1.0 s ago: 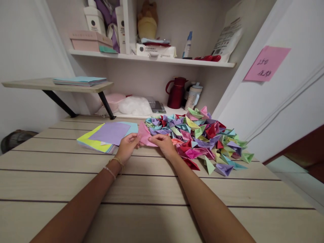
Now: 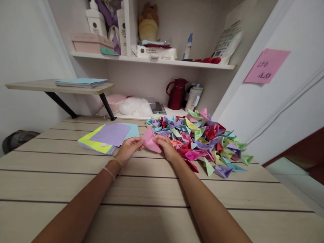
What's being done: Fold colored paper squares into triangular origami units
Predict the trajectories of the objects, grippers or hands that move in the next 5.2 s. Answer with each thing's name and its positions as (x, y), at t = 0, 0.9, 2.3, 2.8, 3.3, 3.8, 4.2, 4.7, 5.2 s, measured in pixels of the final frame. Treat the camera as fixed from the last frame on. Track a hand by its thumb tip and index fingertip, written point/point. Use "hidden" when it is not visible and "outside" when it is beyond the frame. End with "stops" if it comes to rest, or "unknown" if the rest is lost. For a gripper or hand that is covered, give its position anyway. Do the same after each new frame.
pink origami paper: (150, 140) (147, 140) (151, 148) (152, 145) (150, 146) (148, 145) (151, 137) (150, 139) (152, 137)
left hand: (145, 142)/(145, 142) (142, 139)/(142, 143) (149, 136)/(147, 144) (149, 135)/(152, 139) (148, 138)/(148, 135) (146, 136)/(145, 139) (147, 134)/(147, 135) (146, 133)/(145, 140) (149, 137)/(145, 134)
right hand: (153, 139)/(154, 142) (152, 137)/(152, 145) (155, 146)/(146, 139) (157, 144)/(151, 137) (153, 145)/(149, 140) (153, 143)/(149, 139) (155, 139)/(154, 135) (155, 135)/(156, 141) (158, 133)/(161, 134)

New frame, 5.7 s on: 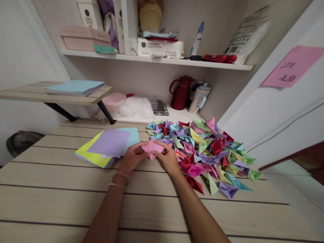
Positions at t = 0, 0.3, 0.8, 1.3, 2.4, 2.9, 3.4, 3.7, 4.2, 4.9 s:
pink origami paper: (152, 148) (151, 149) (146, 146) (147, 147) (155, 151) (151, 154) (155, 148) (153, 152) stops
left hand: (149, 154)/(149, 144) (148, 152)/(147, 148) (146, 147)/(147, 146) (147, 150)/(148, 145) (152, 152)/(153, 147) (150, 150)/(153, 149) (149, 148)/(151, 146) (152, 150)/(153, 148) (150, 149)/(151, 148) (149, 148)/(146, 150)
right hand: (154, 151)/(155, 143) (154, 151)/(152, 147) (153, 151)/(151, 148) (154, 150)/(151, 147) (159, 147)/(157, 150) (154, 150)/(154, 150) (159, 145)/(159, 148) (156, 148)/(157, 150) (154, 149)/(155, 147) (155, 148)/(154, 146)

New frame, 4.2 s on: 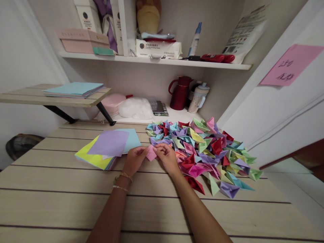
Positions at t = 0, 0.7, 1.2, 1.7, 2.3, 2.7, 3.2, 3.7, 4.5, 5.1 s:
right hand: (154, 150)/(155, 148) (155, 149)/(154, 147) (154, 152)/(153, 150) (148, 161)/(148, 156) (153, 152)/(148, 153) (153, 151)/(150, 150) (155, 149)/(154, 149) (155, 149)/(156, 147) (155, 150)/(153, 148) (150, 155)/(151, 147)

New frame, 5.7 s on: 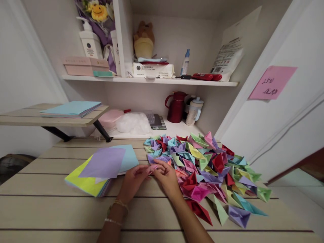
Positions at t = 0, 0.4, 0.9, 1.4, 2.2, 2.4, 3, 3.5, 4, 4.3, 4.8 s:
left hand: (150, 171)/(153, 168) (152, 173)/(156, 170) (149, 171)/(152, 167) (150, 171)/(148, 163) (149, 171)/(151, 173) (149, 170)/(150, 170) (149, 172)/(152, 165) (148, 172)/(152, 165) (143, 166)/(142, 159) (152, 169)/(153, 160) (152, 168)/(157, 166)
right hand: (153, 169)/(153, 161) (153, 168)/(152, 160) (150, 175)/(146, 163) (150, 172)/(149, 166) (151, 172)/(149, 171) (151, 173)/(149, 169) (152, 174)/(150, 173) (152, 177)/(151, 176) (152, 175)/(151, 176) (157, 168)/(158, 169) (155, 171)/(153, 171)

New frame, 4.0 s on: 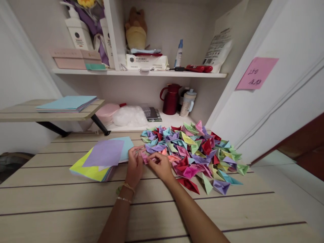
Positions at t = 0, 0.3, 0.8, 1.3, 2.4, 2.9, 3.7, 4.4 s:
pink origami paper: (144, 157) (152, 152) (148, 156) (143, 156) (148, 149) stops
purple paper square: (105, 153) (105, 153) (105, 153) (105, 153) (113, 150) (119, 149) (100, 156) (80, 146)
bunch of light blue and white paper sheets: (127, 146) (127, 146) (127, 146) (127, 146) (130, 150) (132, 155) (121, 154) (110, 155)
left hand: (142, 154)/(140, 148) (150, 156)/(150, 149) (149, 155)/(154, 153) (146, 155)/(149, 154) (124, 161)/(118, 149) (119, 166)/(120, 155) (95, 169)/(102, 165) (76, 157)/(75, 154)
right hand: (149, 161)/(148, 162) (154, 154)/(154, 156) (152, 158)/(151, 158) (148, 160)/(148, 167) (164, 148)/(154, 156) (157, 151)/(151, 158) (150, 159)/(147, 159) (131, 166)/(128, 153)

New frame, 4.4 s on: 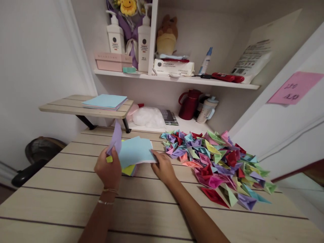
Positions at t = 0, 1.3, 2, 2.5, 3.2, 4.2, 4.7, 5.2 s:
purple paper square: (116, 140) (180, 189) (180, 212) (177, 218) (173, 189) (176, 182) (187, 185) (182, 179)
left hand: (113, 149)/(110, 147) (161, 181)/(159, 178) (165, 194)/(165, 188) (168, 203)/(165, 198) (159, 184)/(156, 180) (172, 186)/(167, 173) (178, 195)/(173, 188) (173, 184)/(169, 172)
right hand: (154, 164)/(151, 152) (189, 181)/(183, 173) (190, 186)/(184, 188) (178, 195)/(175, 192) (184, 185)/(176, 175) (181, 190)/(174, 183) (181, 188)/(181, 183) (185, 183)/(183, 177)

